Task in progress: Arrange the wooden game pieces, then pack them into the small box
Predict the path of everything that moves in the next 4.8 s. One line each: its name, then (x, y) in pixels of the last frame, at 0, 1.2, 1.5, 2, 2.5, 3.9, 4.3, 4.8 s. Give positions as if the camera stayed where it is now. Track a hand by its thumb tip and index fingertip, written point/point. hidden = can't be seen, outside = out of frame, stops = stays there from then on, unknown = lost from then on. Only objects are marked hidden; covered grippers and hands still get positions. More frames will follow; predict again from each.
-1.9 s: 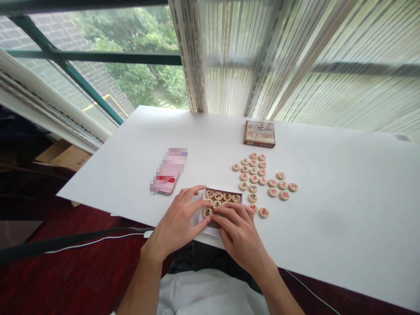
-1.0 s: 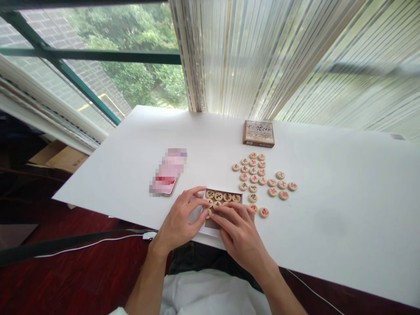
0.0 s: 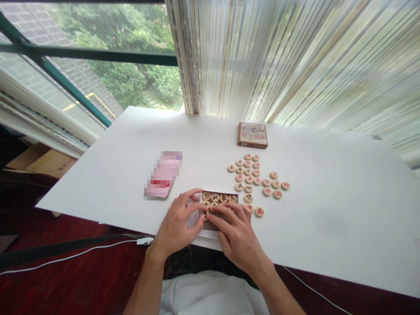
round wooden piece with black character: (248, 199) (250, 199) (256, 202) (270, 206) (270, 206) (275, 214) (243, 224) (198, 198)
left hand: (201, 215)/(208, 210) (198, 212)/(204, 206) (198, 212)/(204, 205) (198, 212)/(204, 205) (201, 212)/(206, 201) (244, 227)/(251, 218) (244, 223)/(242, 214) (200, 203)/(195, 191)
right hand: (222, 226)/(207, 217) (267, 205)/(246, 199) (273, 206)/(254, 201) (280, 213)/(273, 204) (272, 213)/(271, 205) (275, 218)/(277, 210) (247, 231)/(244, 223) (248, 221)/(245, 213)

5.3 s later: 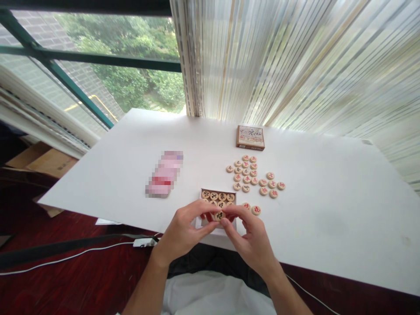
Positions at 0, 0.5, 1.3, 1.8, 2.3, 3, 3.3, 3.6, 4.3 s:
round wooden piece with black character: (220, 216) (213, 213) (205, 210) (205, 209) (205, 210) (200, 208) stops
left hand: (218, 223)/(221, 211) (202, 206)/(208, 198) (201, 209)/(209, 202) (201, 208)/(209, 201) (201, 208)/(209, 202) (199, 206)/(207, 200) (197, 205)/(204, 193) (206, 211)/(210, 193) (199, 203)/(205, 195)
right hand: (225, 220)/(222, 211) (232, 216)/(221, 210) (217, 214)/(215, 221) (217, 219)/(215, 220) (217, 221)/(214, 222) (235, 221)/(231, 215) (227, 218)/(224, 211) (234, 211)/(230, 202) (239, 198)/(235, 193)

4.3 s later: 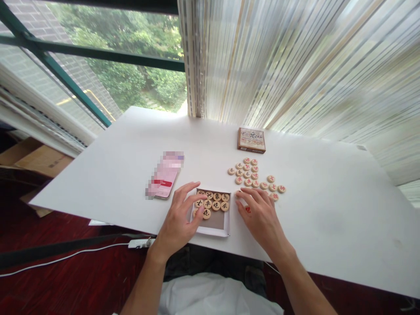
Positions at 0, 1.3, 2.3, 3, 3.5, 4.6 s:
round wooden piece with black character: (238, 193) (224, 216) (232, 214) (226, 212) stops
left hand: (202, 205)/(208, 198) (221, 220)/(223, 211) (205, 212)/(211, 195) (199, 218)/(211, 196) (206, 217)/(213, 200) (220, 220)/(227, 213)
right hand: (241, 201)/(237, 195) (228, 225)/(224, 212) (232, 217)/(231, 213) (227, 217)/(224, 206) (222, 215)/(224, 206) (228, 216)/(227, 214)

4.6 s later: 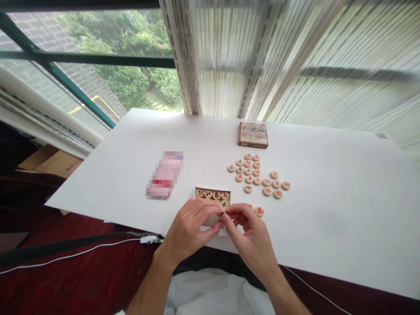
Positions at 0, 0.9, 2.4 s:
right hand: (225, 215)/(225, 213) (231, 229)/(224, 225) (231, 226)/(224, 223)

